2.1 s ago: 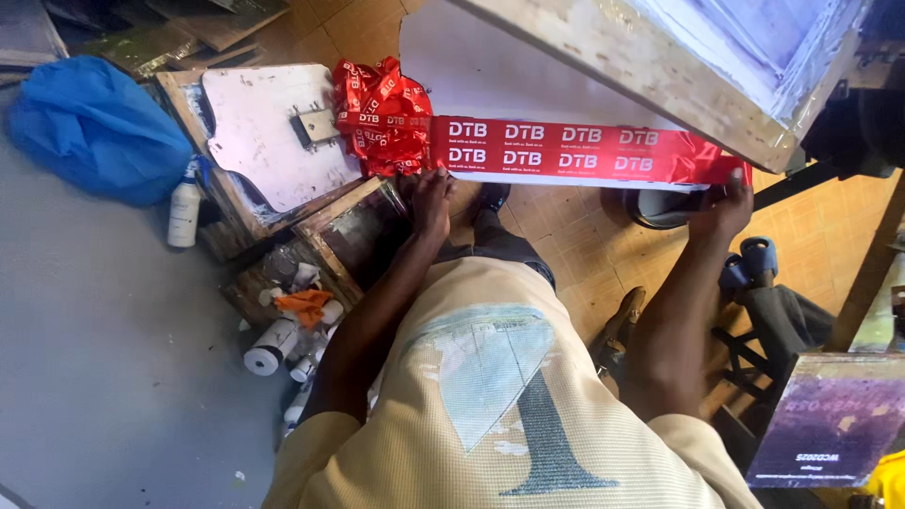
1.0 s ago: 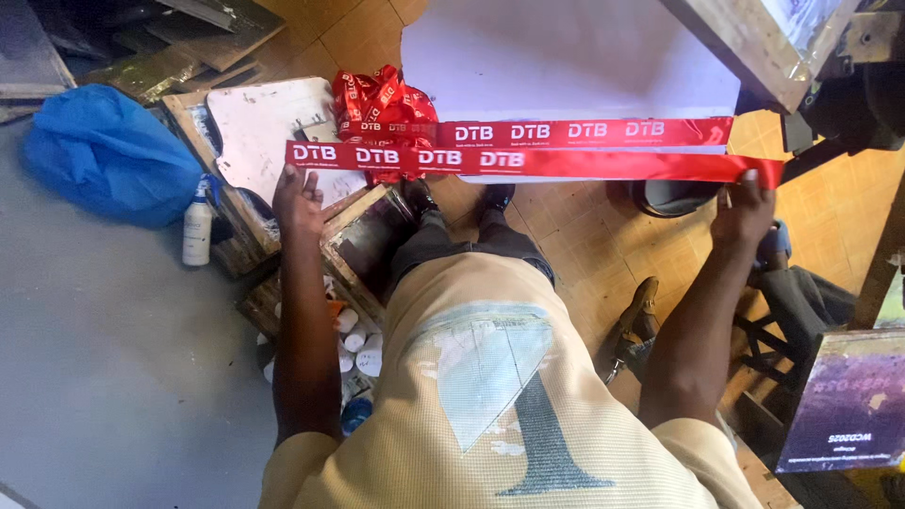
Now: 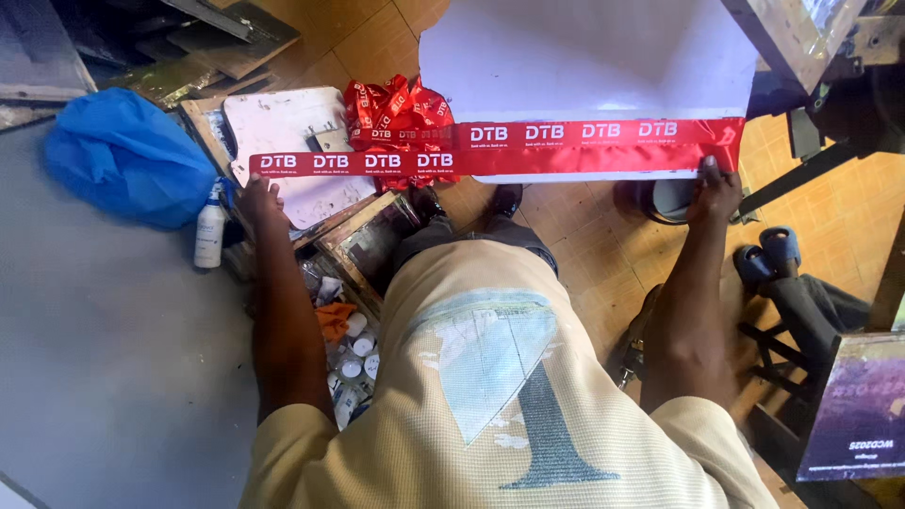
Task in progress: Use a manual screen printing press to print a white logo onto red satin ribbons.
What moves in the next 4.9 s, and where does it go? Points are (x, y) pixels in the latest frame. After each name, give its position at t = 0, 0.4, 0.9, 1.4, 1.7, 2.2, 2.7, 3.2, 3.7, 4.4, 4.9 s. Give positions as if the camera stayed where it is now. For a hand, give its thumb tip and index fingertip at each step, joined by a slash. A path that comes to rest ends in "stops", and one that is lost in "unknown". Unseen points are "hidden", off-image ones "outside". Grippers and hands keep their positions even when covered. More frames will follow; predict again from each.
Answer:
red satin ribbon: (488, 163) (494, 163) (495, 165) (514, 165) (593, 163) stops
red satin ribbon: (594, 133) (594, 133) (594, 133) (594, 133) (594, 133) (594, 133) (594, 133) (601, 139) (606, 141) (596, 141) (586, 170)
left hand: (260, 176)/(265, 176) (258, 171)/(268, 175) (265, 174)/(265, 173) (347, 161)/(330, 155) (515, 213)/(519, 180) (433, 127)/(446, 149) (439, 118)/(461, 140) (458, 145)/(460, 146) (471, 157)/(462, 161) (488, 143)/(482, 155) (393, 165)/(385, 161)
right hand: (709, 155)/(715, 167) (709, 157)/(714, 165) (707, 153)/(715, 161) (669, 153)/(701, 170) (514, 198)/(519, 183) (737, 146)/(745, 151) (761, 122)/(721, 130) (761, 123)/(734, 121) (765, 141)/(777, 139) (697, 151)/(724, 124) (826, 194)/(820, 165)

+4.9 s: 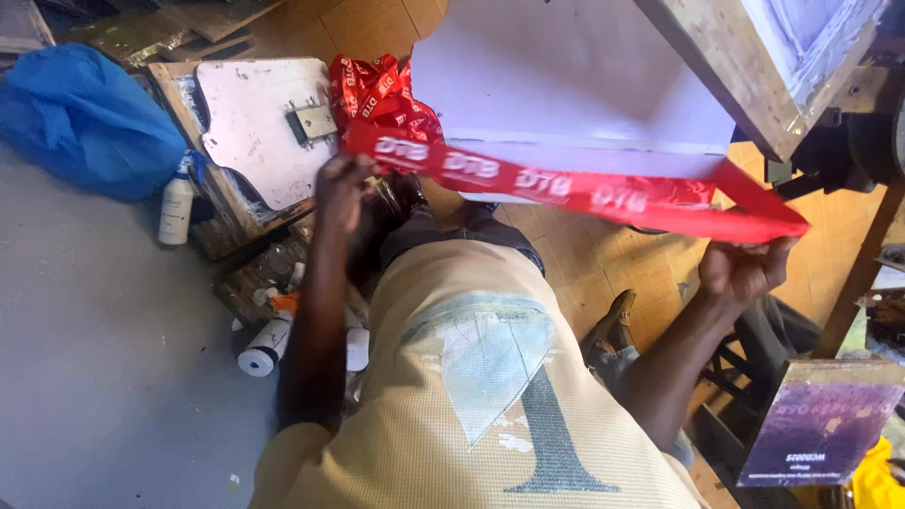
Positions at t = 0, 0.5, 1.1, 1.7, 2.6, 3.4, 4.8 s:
red satin ribbon: (568, 189) (504, 166) (479, 157) (476, 159) (475, 158) (503, 155) (596, 166)
wooden screen printing frame: (771, 54) (771, 54) (771, 54) (771, 54) (771, 54) (771, 54) outside
left hand: (374, 163)/(366, 157) (268, 156)/(261, 155) (239, 158)/(238, 155) (234, 155)/(237, 155) (225, 144)/(240, 134) (269, 141)/(267, 152) (481, 184)/(468, 165)
right hand: (789, 241)/(787, 210) (726, 183)/(729, 181) (701, 173)/(704, 180) (702, 168)/(710, 171) (705, 166)/(714, 174) (687, 169)/(713, 189) (720, 80)/(723, 77)

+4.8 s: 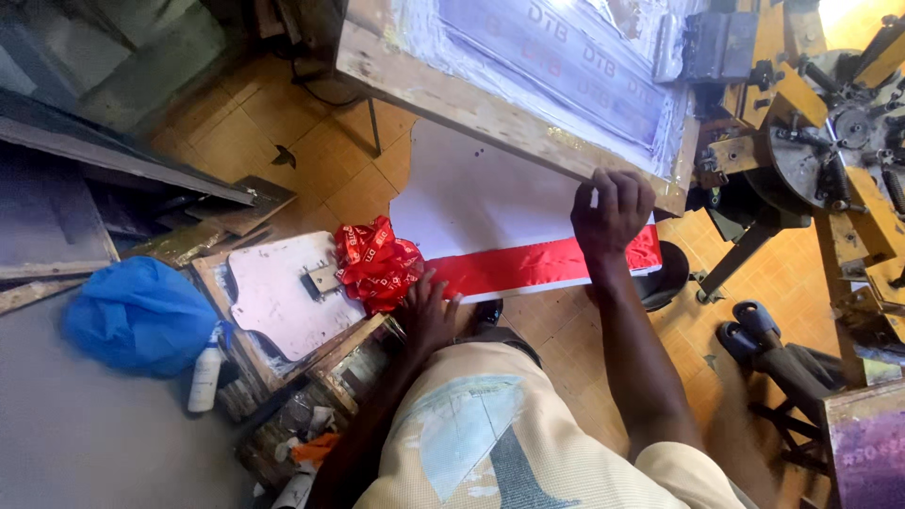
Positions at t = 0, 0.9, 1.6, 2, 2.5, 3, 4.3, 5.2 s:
wooden screen printing frame: (530, 64) (529, 190) (500, 217) (505, 220) (505, 219) (502, 218) (495, 213) (506, 209)
small dark squeegee: (711, 47) (711, 47) (595, 204) (546, 247) (532, 244) (399, 262) (527, 233) (291, 242)
left hand: (460, 295)/(447, 282) (416, 296)/(420, 294) (392, 293)/(398, 300) (396, 298)/(398, 306) (392, 297)/(403, 296) (390, 289)/(398, 298) (380, 285)/(395, 292) (397, 291)/(401, 298)
right hand: (596, 179)/(596, 177) (529, 318)/(536, 324) (594, 211)/(605, 203) (569, 259)/(573, 252) (570, 253)/(579, 247) (459, 279)/(459, 270) (585, 243)/(597, 238) (407, 285)/(415, 275)

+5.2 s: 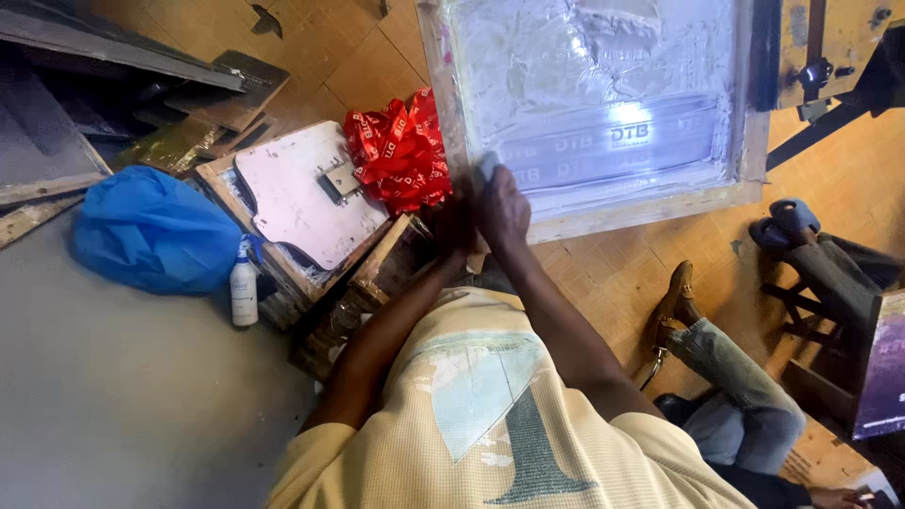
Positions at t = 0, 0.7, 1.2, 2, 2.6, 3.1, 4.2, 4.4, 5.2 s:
red satin ribbon: hidden hidden hidden (531, 222) (531, 222) (716, 180) (646, 188) (605, 189) (566, 188)
wooden screen printing frame: (594, 85) (613, 111) (657, 99) (822, 177) (790, 82) outside stops
small dark squeegee: (486, 171) (738, 76) outside outside hidden hidden hidden hidden hidden
left hand: (467, 194)/(466, 200) (460, 185)/(462, 201) (462, 217)/(450, 217) (506, 206)/(508, 217) (497, 192)/(495, 193) (499, 193)/(498, 192) (343, 213)/(344, 210) (319, 221)/(326, 218) (294, 221)/(295, 218)
right hand: (486, 188)/(496, 176) (724, 60)/(741, 51) (562, 193)/(569, 172) (575, 286)/(562, 325) (662, 161)/(674, 161) (779, 135)/(775, 140) (787, 142)/(787, 145) (758, 144)/(763, 150) (749, 137)/(758, 153)

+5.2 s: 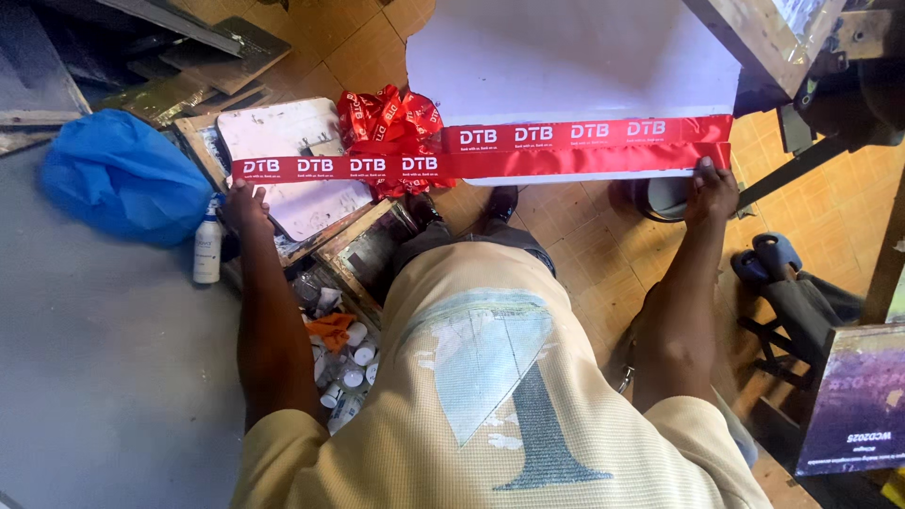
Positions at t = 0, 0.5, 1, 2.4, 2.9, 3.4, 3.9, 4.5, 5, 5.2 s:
red satin ribbon: (481, 165) (485, 163) (504, 160) (576, 158) stops
red satin ribbon: (585, 134) (585, 134) (585, 134) (585, 134) (591, 132) (623, 133) (545, 151) (489, 137) stops
left hand: (247, 182)/(249, 180) (244, 186)/(244, 182) (281, 182)/(270, 186) (442, 142)/(447, 156) (447, 153)/(448, 156) (477, 149)/(478, 139) (321, 166)/(324, 161) (253, 166)/(252, 159) (255, 165)/(249, 159) (260, 163)/(250, 163)
right hand: (706, 155)/(715, 172) (706, 151)/(717, 166) (704, 150)/(730, 169) (744, 120)/(705, 131) (743, 127)/(752, 138) (775, 186)/(790, 163) (794, 146)/(791, 146) (721, 124)/(728, 127) (720, 121)/(726, 140) (717, 120)/(724, 135)

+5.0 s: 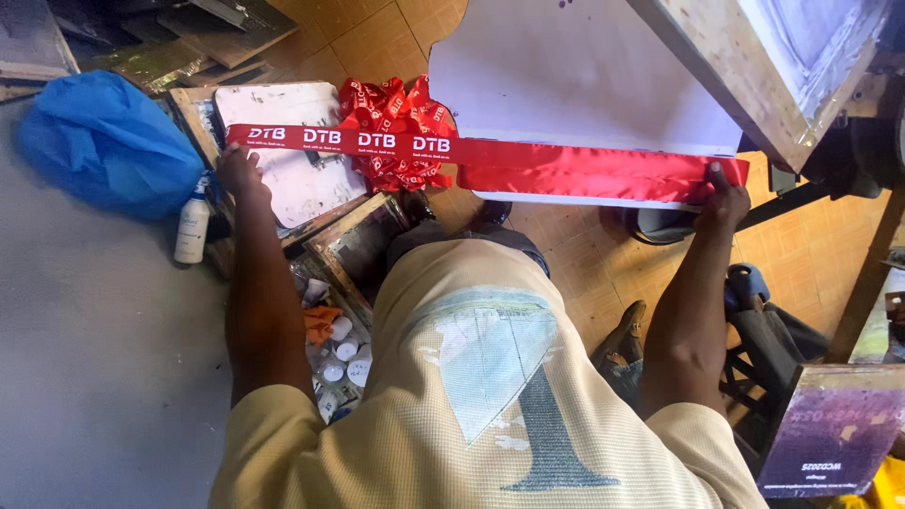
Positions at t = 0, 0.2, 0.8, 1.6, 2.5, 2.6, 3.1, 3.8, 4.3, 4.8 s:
red satin ribbon: (488, 153) (487, 152) (495, 154) (562, 170) (562, 170) (562, 170) hidden hidden hidden hidden
wooden screen printing frame: (778, 57) (778, 57) (778, 57) (778, 57) (743, 28) (741, 39) (676, 107) (583, 121) (566, 117) (562, 119)
small dark squeegee: hidden hidden hidden hidden hidden hidden (893, 70) (770, 121) (682, 121) (615, 169)
left hand: (244, 149)/(238, 141) (250, 147)/(240, 146) (252, 149)/(252, 157) (476, 188)/(468, 151) (462, 208)/(462, 208) (463, 208)/(464, 207) (432, 187)/(439, 199) (423, 224)/(414, 224) (418, 198)/(416, 203) (423, 185)/(419, 186)
right hand: (712, 161)/(715, 178) (709, 159)/(714, 174) (703, 168)/(715, 178) (634, 183)/(646, 178) (736, 104)/(726, 99) (731, 111)/(721, 113) (567, 276)/(592, 254) (760, 115)/(803, 112) (667, 133)/(686, 122) (617, 195)/(635, 173)

